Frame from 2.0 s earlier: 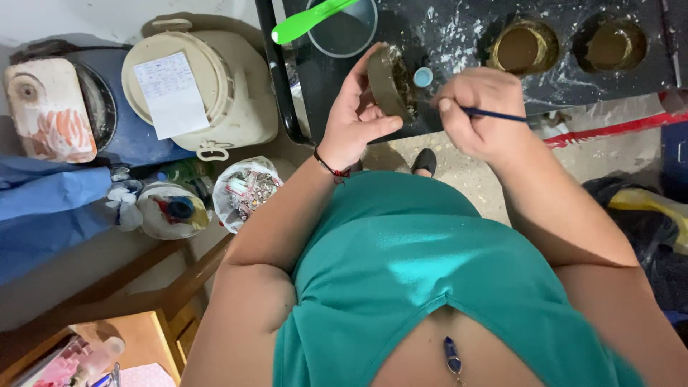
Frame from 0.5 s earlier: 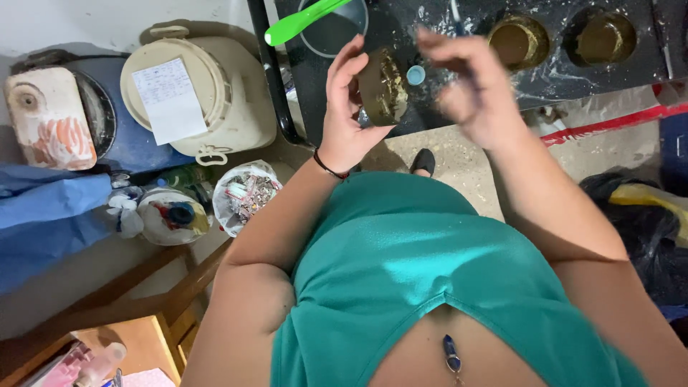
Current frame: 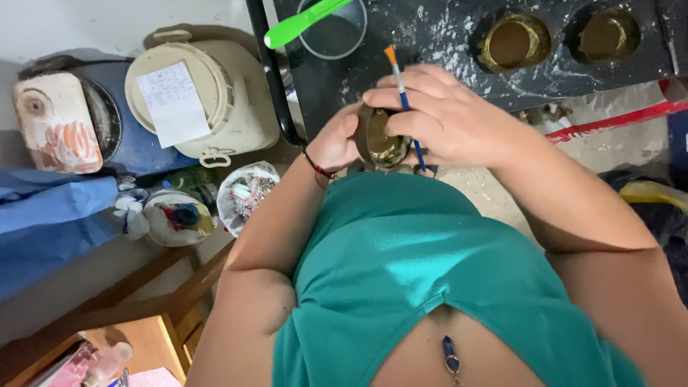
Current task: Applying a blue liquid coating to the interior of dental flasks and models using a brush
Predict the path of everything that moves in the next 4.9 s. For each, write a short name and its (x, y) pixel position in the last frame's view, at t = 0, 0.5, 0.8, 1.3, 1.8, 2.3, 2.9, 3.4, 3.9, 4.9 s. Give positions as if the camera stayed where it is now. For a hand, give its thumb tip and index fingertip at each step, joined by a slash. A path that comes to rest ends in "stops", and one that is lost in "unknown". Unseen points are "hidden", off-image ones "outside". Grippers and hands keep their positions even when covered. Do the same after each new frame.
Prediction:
brass dental flask with plaster model: (382, 137) (373, 85) (380, 83) (380, 84) (385, 88) (386, 95) (382, 84) (383, 89) (385, 89) (410, 92)
blue-handled paintbrush: (406, 108) (463, 72) (453, 78) (452, 72) (457, 85) (449, 81) (452, 103) (453, 112) (468, 105) (456, 83)
left hand: (355, 114)/(393, 108) (358, 109)/(358, 67) (365, 109)/(367, 66) (366, 107)/(367, 65) (369, 99)/(377, 69) (372, 103)/(381, 74) (372, 107)/(368, 58) (377, 114)/(370, 57) (388, 126)/(370, 53) (392, 129)/(365, 54)
right hand: (397, 164)/(387, 124) (447, 69)/(441, 70) (436, 74)/(429, 75) (434, 68)/(429, 70) (441, 81)/(427, 78) (426, 76)/(420, 91) (436, 95)/(427, 98) (430, 100)/(429, 114) (437, 90)/(436, 104) (409, 131)/(447, 80)

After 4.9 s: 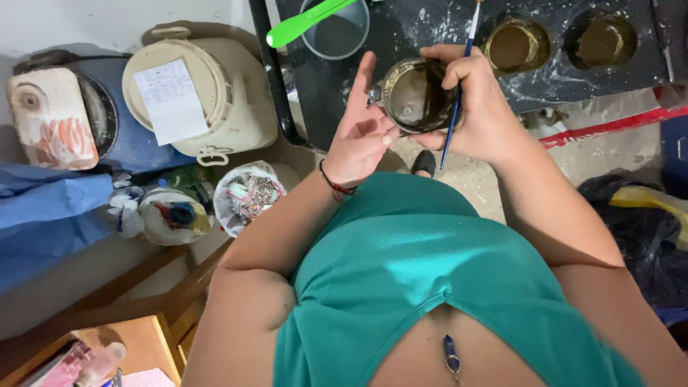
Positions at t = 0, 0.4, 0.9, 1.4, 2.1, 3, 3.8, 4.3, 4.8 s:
brass dental flask with plaster model: (414, 95) (402, 140) (363, 86) (374, 85) (385, 98) (387, 108) (393, 104) (403, 99) (490, 85)
blue-handled paintbrush: (460, 86) (438, 109) (462, 77) (452, 75) (449, 86) (463, 103) (456, 100) (482, 104) (499, 78)
left hand: (396, 131)/(370, 56) (368, 95)/(420, 109) (331, 98)/(346, 60) (347, 99)/(361, 63) (361, 93)/(378, 71) (370, 88)/(390, 96) (382, 101)/(387, 73) (395, 110)/(390, 57) (453, 127)/(442, 67)
right hand: (412, 133)/(451, 83) (411, 175)/(424, 124) (450, 71)/(439, 64) (437, 70)/(438, 75) (435, 79)/(425, 80) (438, 87)/(440, 105) (438, 94)/(436, 110) (460, 93)/(450, 106) (458, 129)/(490, 84)

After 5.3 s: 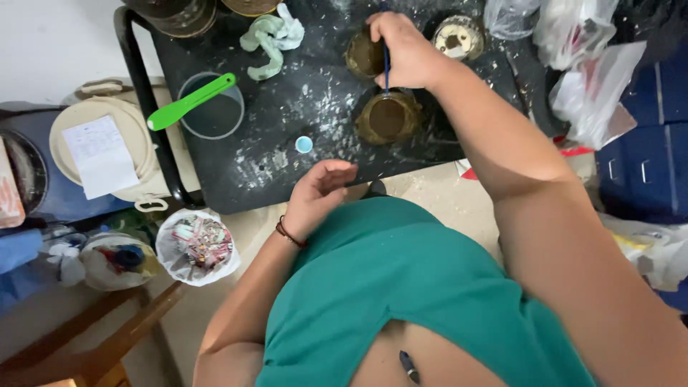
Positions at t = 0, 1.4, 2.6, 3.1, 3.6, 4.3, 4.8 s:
brass dental flask with plaster model: (367, 52) (275, 214) hidden hidden hidden hidden hidden
blue-handled paintbrush: (386, 52) (269, 277) hidden hidden hidden outside outside
small blue bottle cap: (303, 144) (172, 354) outside outside outside outside outside
left hand: (344, 190)/(349, 169) (199, 344)/(161, 343) outside outside outside outside outside
right hand: (383, 79)/(377, 39) (256, 292)/(258, 284) unknown

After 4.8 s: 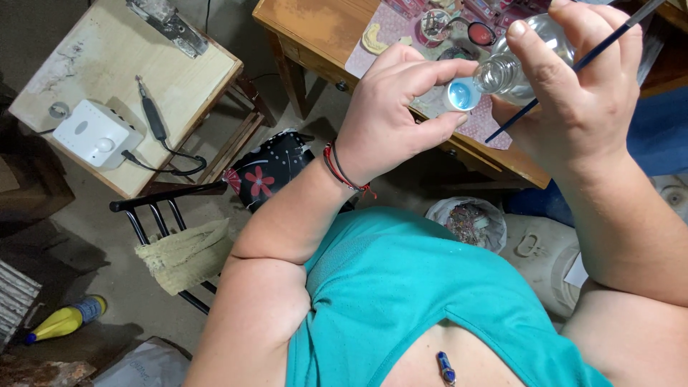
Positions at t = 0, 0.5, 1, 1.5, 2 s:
blue-handled paintbrush: (575, 69) (577, 66) (569, 55) outside hidden
small blue bottle cap: (463, 94) (465, 94) (462, 86) (308, 80) (180, 92)
clear plastic bottle: (529, 60) (532, 57) (522, 53) outside hidden
left hand: (460, 114)/(473, 66) (461, 112)/(472, 67) (459, 107)/(466, 59) (318, 94)/(305, 50) (197, 99)/(171, 65)
right hand: (486, 84)/(517, 27) (497, 79)/(516, 24) (489, 69)/(509, 16) outside outside

